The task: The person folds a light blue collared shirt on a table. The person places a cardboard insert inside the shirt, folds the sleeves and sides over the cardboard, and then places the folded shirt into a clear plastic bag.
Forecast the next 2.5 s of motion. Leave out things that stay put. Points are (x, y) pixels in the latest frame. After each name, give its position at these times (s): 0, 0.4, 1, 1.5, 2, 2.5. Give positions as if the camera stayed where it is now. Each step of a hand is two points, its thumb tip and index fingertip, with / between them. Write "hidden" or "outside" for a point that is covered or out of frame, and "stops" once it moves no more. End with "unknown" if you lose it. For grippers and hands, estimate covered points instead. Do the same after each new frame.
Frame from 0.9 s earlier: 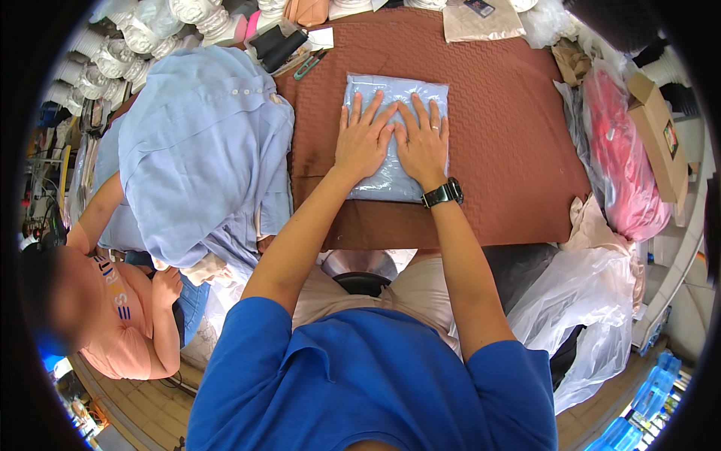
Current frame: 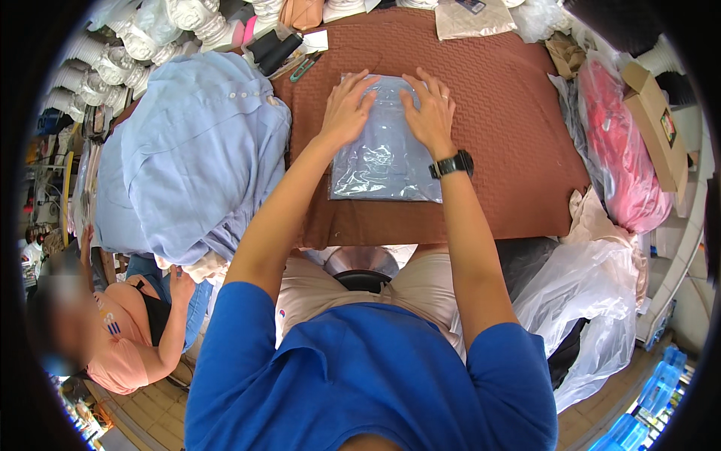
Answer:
folded light blue shirt in clear plastic bag: (386, 138) (386, 138) (386, 138) (384, 137) (388, 122) (370, 120)
left hand: (376, 97)/(378, 79) (376, 98)/(371, 75) (387, 136)/(388, 112) (357, 87)/(345, 74) (349, 48)/(350, 45) (269, 152)/(268, 143)
right hand: (401, 96)/(406, 80) (401, 96)/(409, 78) (394, 128)/(400, 105) (427, 96)/(441, 84) (444, 70)/(448, 68) (473, 144)/(476, 142)

